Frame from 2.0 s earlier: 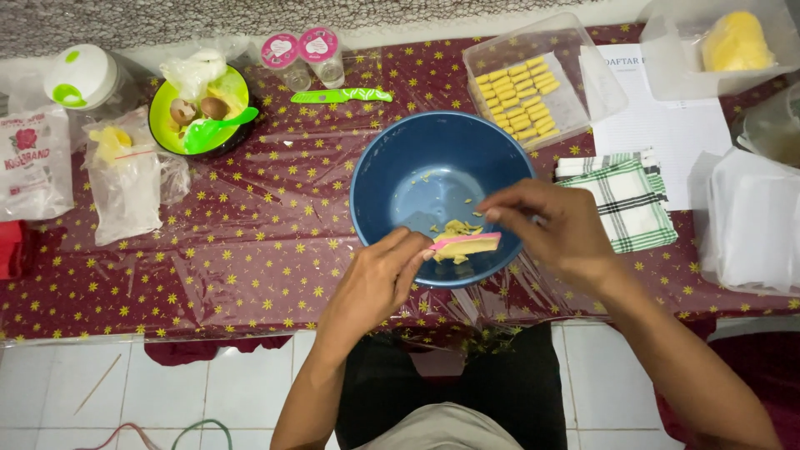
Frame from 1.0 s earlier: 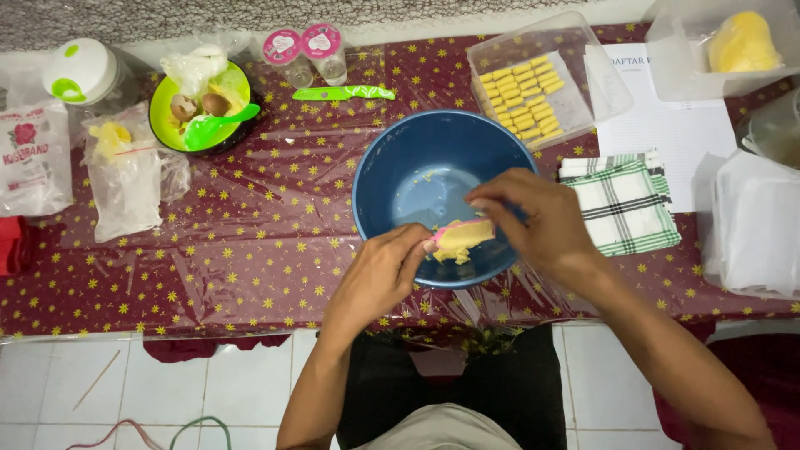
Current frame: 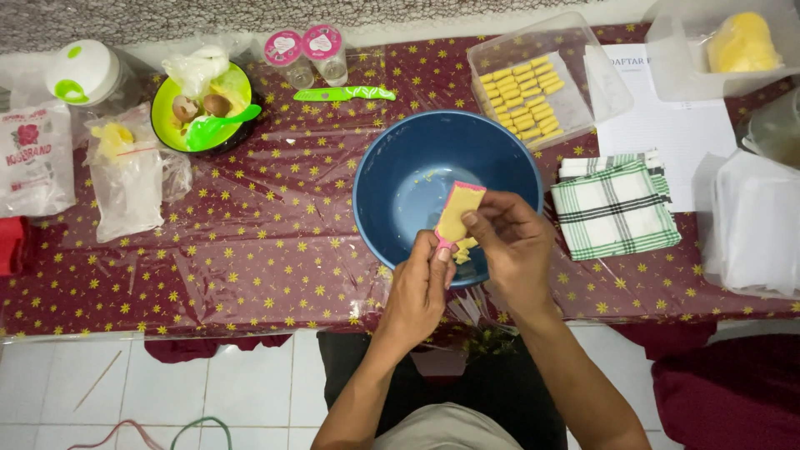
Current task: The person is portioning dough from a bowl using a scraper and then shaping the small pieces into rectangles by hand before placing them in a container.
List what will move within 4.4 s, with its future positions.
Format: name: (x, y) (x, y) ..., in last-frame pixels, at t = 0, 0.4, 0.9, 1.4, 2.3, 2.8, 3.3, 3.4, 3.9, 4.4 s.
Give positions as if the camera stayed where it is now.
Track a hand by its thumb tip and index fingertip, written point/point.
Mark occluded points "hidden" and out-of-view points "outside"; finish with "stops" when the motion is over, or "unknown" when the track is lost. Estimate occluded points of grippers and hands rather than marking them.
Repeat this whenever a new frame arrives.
right hand: (465, 214)/(475, 192) (469, 207)/(462, 208) (465, 197)/(445, 203) (446, 219)/(435, 226) (443, 232)/(440, 243) (450, 226)/(433, 230) (456, 215)/(440, 240) (454, 212)/(439, 240) (443, 219)/(438, 247) (445, 209)/(451, 255)

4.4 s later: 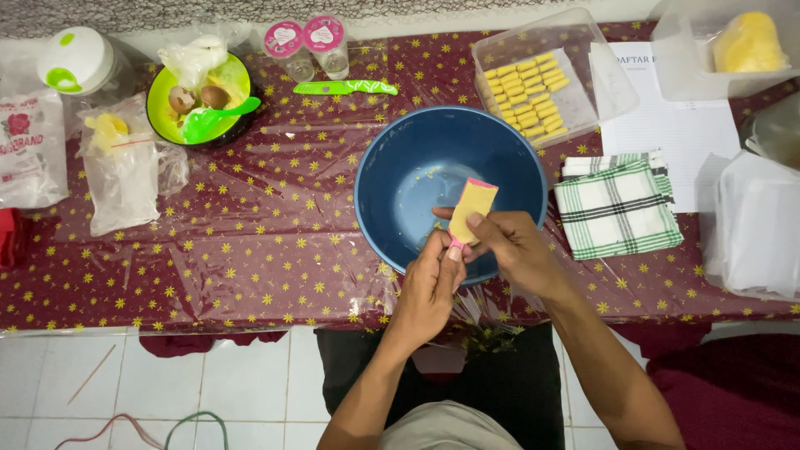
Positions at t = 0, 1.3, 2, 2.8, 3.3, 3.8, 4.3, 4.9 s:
pink ridged plastic scraper: (470, 215) (479, 223) stops
small piece of yellow dough: (472, 210) (480, 222) stops
right hand: (452, 207)/(456, 254) (474, 198)/(458, 206) (485, 201)/(456, 200) (481, 207)/(453, 203) (475, 200)/(450, 202) (481, 202)/(451, 196) (491, 199)/(454, 190) (497, 195)/(455, 187)

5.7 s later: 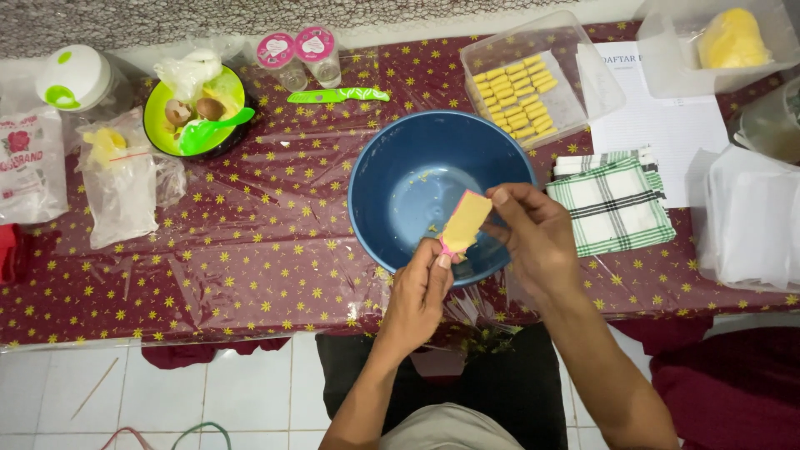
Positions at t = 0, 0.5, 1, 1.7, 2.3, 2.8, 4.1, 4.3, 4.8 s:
pink ridged plastic scraper: (464, 225) (469, 249) (465, 251) (460, 252) (442, 221) (440, 210) (453, 220) stops
small piece of yellow dough: (466, 221) (477, 250) (472, 255) (467, 255) (446, 216) (441, 205) (454, 215) stops
left hand: (442, 258)/(457, 267) (437, 261)/(450, 265) (435, 257)/(444, 268) (438, 257)/(444, 270) (416, 252)/(426, 263) (431, 253)/(446, 244) (448, 263)/(463, 264) stops
right hand: (500, 192)/(492, 193) (489, 216)/(478, 215) (479, 245)/(465, 241) (467, 240)/(456, 241) (478, 210)/(469, 203) (470, 214)/(463, 204) (465, 202)/(457, 172) (470, 199)/(458, 176) (484, 205)/(466, 207)

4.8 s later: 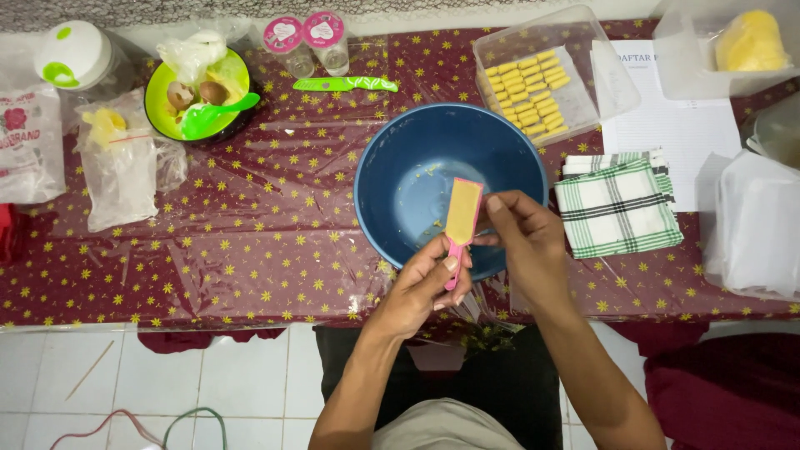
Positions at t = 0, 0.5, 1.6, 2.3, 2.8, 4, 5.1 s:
pink ridged plastic scraper: (462, 216) (462, 211) (462, 206) (465, 209) (464, 208) (478, 221) (481, 229)
small piece of yellow dough: (464, 210) (463, 206) (463, 201) (466, 205) (465, 204) (482, 213) (484, 227)
right hand: (495, 202)/(476, 203) (470, 221)/(456, 211) (450, 228)/(448, 219) (472, 237)/(448, 216) (456, 242)/(450, 220) (451, 218)/(452, 254) (476, 194)/(444, 200)

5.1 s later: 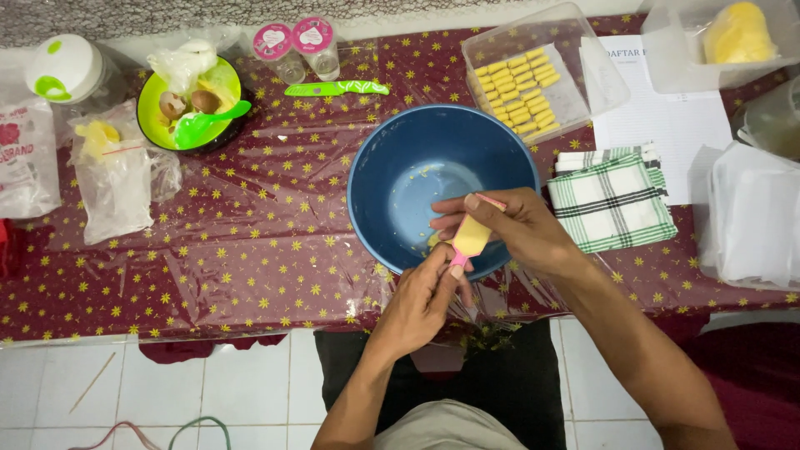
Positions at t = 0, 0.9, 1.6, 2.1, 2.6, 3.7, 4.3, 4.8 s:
small piece of yellow dough: (475, 229) (468, 216) (470, 214) (469, 210) (476, 214) (481, 212) (484, 220) (489, 215)
right hand: (465, 196)/(435, 203) (456, 251)/(442, 216) (452, 261)/(447, 273) (447, 245)/(441, 249) (450, 252)/(440, 224) (467, 235)/(450, 196) (461, 254)/(448, 175) (471, 228)/(458, 166)

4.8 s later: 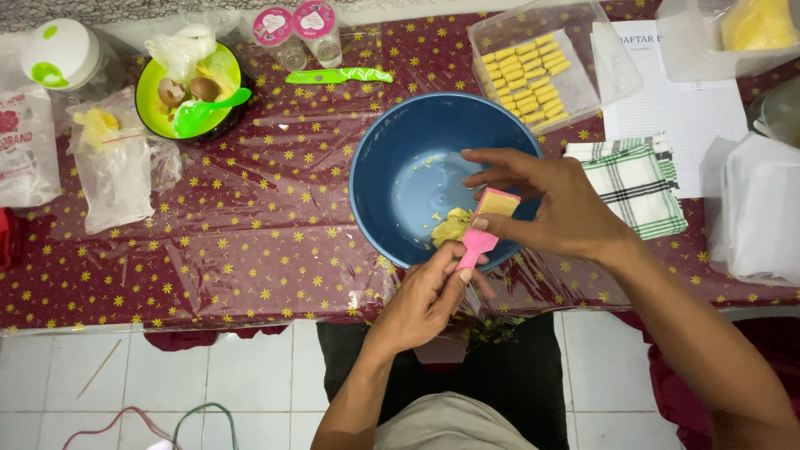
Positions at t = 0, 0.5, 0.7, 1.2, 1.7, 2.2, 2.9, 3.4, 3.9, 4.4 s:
pink ridged plastic scraper: (488, 221) (486, 216) (488, 219) (487, 221) (481, 218) (482, 221) (482, 224) (482, 224) (482, 222) (455, 205)
small piece of yellow dough: (496, 207) (494, 206) (495, 206) (498, 199) (492, 200) (493, 199) (493, 199) (497, 196) (497, 180) (519, 146)
left hand: (468, 270)/(484, 266) (466, 269)/(486, 259) (466, 270)/(482, 263) (468, 271)/(483, 266) (465, 270)/(484, 260) (465, 272)/(483, 263) (466, 273)/(484, 265) (467, 272)/(484, 262) (463, 270)/(477, 264) (443, 256)/(458, 248)
right hand: (477, 220)/(464, 156) (467, 237)/(454, 161) (472, 228)/(457, 160) (482, 210)/(475, 171) (481, 216)/(490, 206) (487, 207)/(497, 201) (488, 202)/(497, 197) (489, 200)/(498, 191) (501, 182)/(497, 163) (532, 149)/(518, 141)

